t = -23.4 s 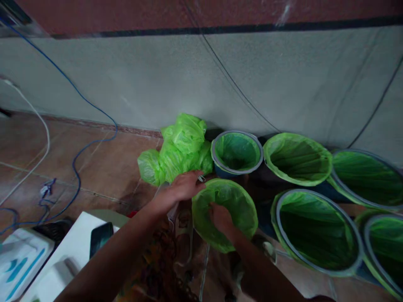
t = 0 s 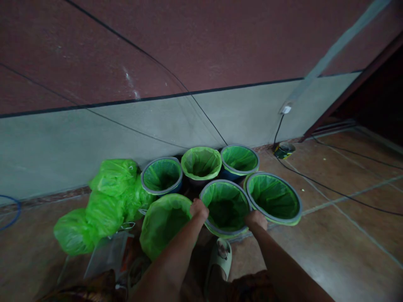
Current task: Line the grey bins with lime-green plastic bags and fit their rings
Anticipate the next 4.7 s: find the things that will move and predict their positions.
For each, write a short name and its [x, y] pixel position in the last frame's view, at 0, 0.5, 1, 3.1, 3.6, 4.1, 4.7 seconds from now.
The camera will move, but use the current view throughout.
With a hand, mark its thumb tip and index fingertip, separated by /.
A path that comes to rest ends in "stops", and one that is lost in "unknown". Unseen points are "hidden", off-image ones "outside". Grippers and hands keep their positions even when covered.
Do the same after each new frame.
grey plastic bin ring: [225, 207] [226, 208] [226, 207] [170, 227] stops

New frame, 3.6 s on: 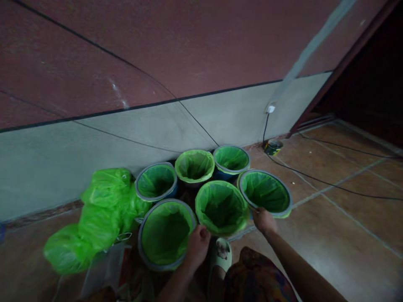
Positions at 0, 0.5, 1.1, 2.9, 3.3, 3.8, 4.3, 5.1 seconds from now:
grey plastic bin ring: [231, 159] [231, 159] [231, 159] [233, 157] [235, 154] [232, 159] [233, 157] [218, 160]
left hand: [206, 233]/[208, 231] [197, 217]/[200, 218] [196, 204]/[197, 206] [223, 168]/[218, 166] [224, 166]/[218, 162] unknown
right hand: [252, 209]/[254, 213] [251, 207]/[251, 207] [274, 192]/[277, 192] [252, 158]/[253, 158] [253, 160]/[254, 159] [247, 159]/[249, 161] [248, 158]/[251, 157] [172, 191]/[171, 193]

